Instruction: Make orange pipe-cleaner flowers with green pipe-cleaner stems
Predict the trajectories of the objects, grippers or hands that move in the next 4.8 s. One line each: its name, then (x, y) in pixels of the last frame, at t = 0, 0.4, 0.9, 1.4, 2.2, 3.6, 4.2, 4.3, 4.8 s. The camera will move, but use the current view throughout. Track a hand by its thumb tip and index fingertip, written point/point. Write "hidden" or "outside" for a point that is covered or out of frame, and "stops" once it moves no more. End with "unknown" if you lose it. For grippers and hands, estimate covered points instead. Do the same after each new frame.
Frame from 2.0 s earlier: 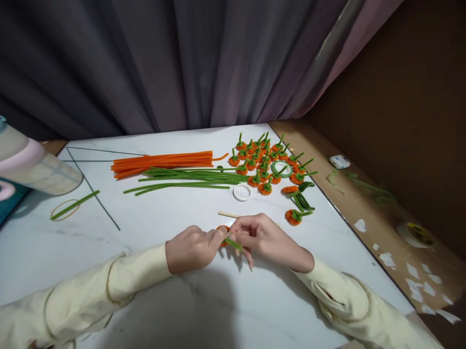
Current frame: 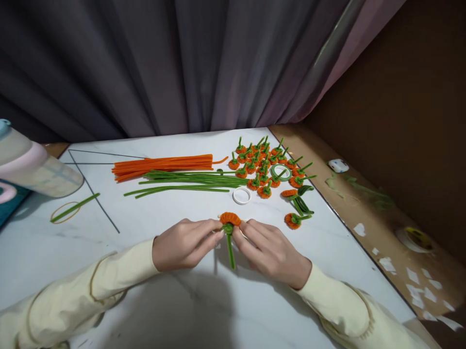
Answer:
orange pipe-cleaner flower with green stem: (229, 224) (224, 226) (222, 227) (222, 233) (218, 235) (225, 241) (219, 241) stops
left hand: (217, 234)/(224, 234) (215, 214)/(216, 226) (226, 227)/(226, 221) (224, 227)/(224, 227) (221, 246)/(223, 226) (225, 232)/(231, 230) (227, 231)/(225, 232) (227, 230)/(225, 231) (224, 227)/(227, 239)
right hand: (239, 238)/(230, 235) (232, 229)/(230, 237) (229, 230)/(232, 240) (235, 236)/(228, 240) (223, 238)/(225, 240) (223, 239)/(231, 248) (230, 239)/(229, 248) (234, 242)/(230, 252) (235, 241)/(220, 241)

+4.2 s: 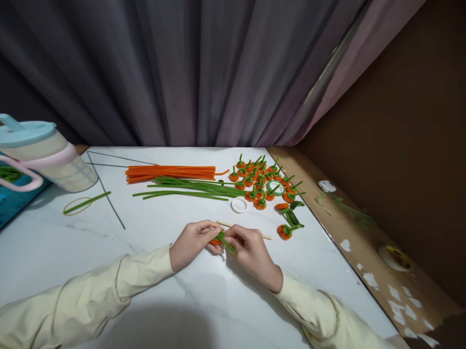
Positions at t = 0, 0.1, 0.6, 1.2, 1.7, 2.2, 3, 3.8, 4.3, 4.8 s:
orange pipe-cleaner flower with green stem: (218, 239) (218, 239) (219, 238) (218, 240) (214, 237) (210, 244) (211, 242) (211, 246) (210, 248) (211, 243)
left hand: (226, 229)/(223, 233) (226, 229)/(224, 232) (224, 225)/(225, 239) (224, 243)/(224, 237) (216, 246)/(220, 237) (211, 252)/(220, 242) (212, 248)/(220, 238) (216, 250)/(217, 244) (212, 246)/(215, 242) (210, 241)/(214, 236)
right hand: (228, 238)/(227, 246) (232, 241)/(227, 249) (233, 240)/(219, 238) (227, 235)/(219, 240) (232, 237)/(219, 237) (222, 238)/(217, 250) (221, 247)/(217, 247) (223, 242)/(217, 246) (233, 246)/(223, 253) (223, 247)/(228, 254)

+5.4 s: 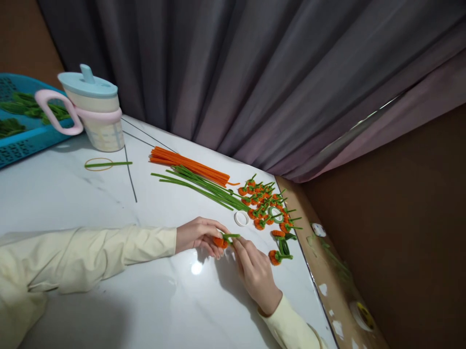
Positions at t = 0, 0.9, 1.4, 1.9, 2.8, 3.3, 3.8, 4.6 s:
orange pipe-cleaner flower with green stem: (221, 240) (223, 259) (217, 272) (220, 259) (222, 264) (231, 248) (230, 245) (236, 246)
left hand: (222, 237)/(229, 237) (231, 259)/(226, 254) (229, 277)/(222, 272) (226, 252)/(220, 261) (222, 256)/(227, 261) (236, 247)/(231, 246) (229, 234)/(228, 244) (230, 241)/(237, 247)
right hand: (239, 252)/(230, 242) (236, 252)/(231, 260) (233, 261)/(233, 278) (236, 244)/(232, 271) (223, 270)/(233, 289) (229, 256)/(235, 272) (234, 251)/(233, 259) (240, 252)/(240, 257)

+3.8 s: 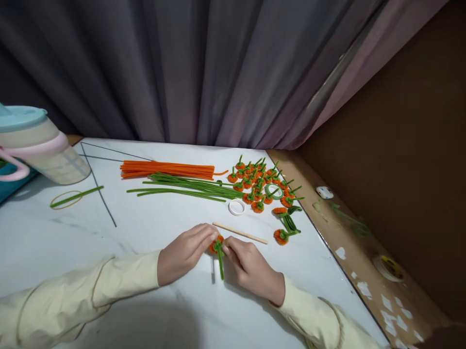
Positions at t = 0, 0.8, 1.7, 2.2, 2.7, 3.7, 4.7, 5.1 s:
left hand: (214, 234)/(217, 245) (218, 240)/(227, 245) (217, 240)/(225, 246) (214, 233)/(213, 242) (230, 261)/(231, 252) (218, 272)/(237, 273) (229, 264)/(230, 270) (230, 262)/(229, 266)
right hand: (226, 250)/(226, 259) (232, 249)/(232, 255) (226, 239)/(228, 251) (225, 244)/(222, 245) (232, 251)/(233, 256) (234, 261)/(239, 270) (227, 259)/(247, 275) (227, 258)/(238, 265)

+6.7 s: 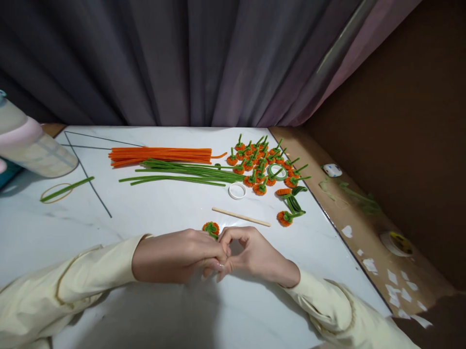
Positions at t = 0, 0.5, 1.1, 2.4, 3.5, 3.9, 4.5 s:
orange pipe-cleaner flower with green stem: (210, 231) (210, 231) (210, 231) (210, 231) (200, 220) (209, 187) (218, 212)
left hand: (222, 260)/(219, 280) (203, 199)/(191, 211) (223, 258)/(214, 274) (225, 258)/(215, 276) (207, 229)/(211, 220) (209, 180)/(220, 169) (213, 213)/(230, 205)
right hand: (210, 272)/(228, 259) (228, 229)/(226, 240) (212, 265)/(210, 275) (211, 273)/(212, 278) (205, 215)/(215, 231) (225, 189)/(237, 211) (227, 180)/(251, 211)

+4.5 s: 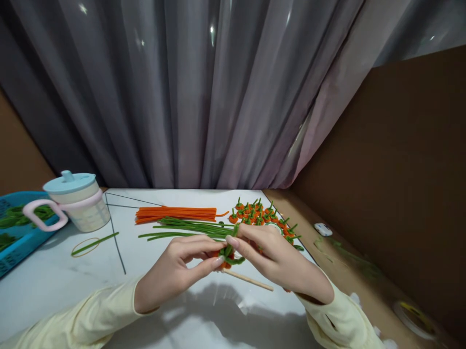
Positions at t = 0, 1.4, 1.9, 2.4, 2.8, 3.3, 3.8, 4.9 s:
orange pipe-cleaner flower with green stem: (226, 257) (211, 253) (201, 254) (205, 250) (209, 255) (211, 258) (210, 255) (212, 261)
thin wooden stick: hidden hidden (230, 269) (231, 291) (228, 283) (232, 300) (234, 296) (238, 289)
left hand: (223, 258)/(232, 254) (216, 242)/(222, 248) (205, 251)/(206, 254) (210, 256)/(210, 253) (209, 267)/(216, 262) (210, 271)/(217, 274) stops
right hand: (231, 239)/(242, 257) (235, 238)/(232, 234) (239, 275)/(231, 277) (216, 263)/(207, 270) (212, 267)/(208, 278) (214, 266)/(212, 278) (216, 262)/(213, 264) (219, 256)/(224, 273)

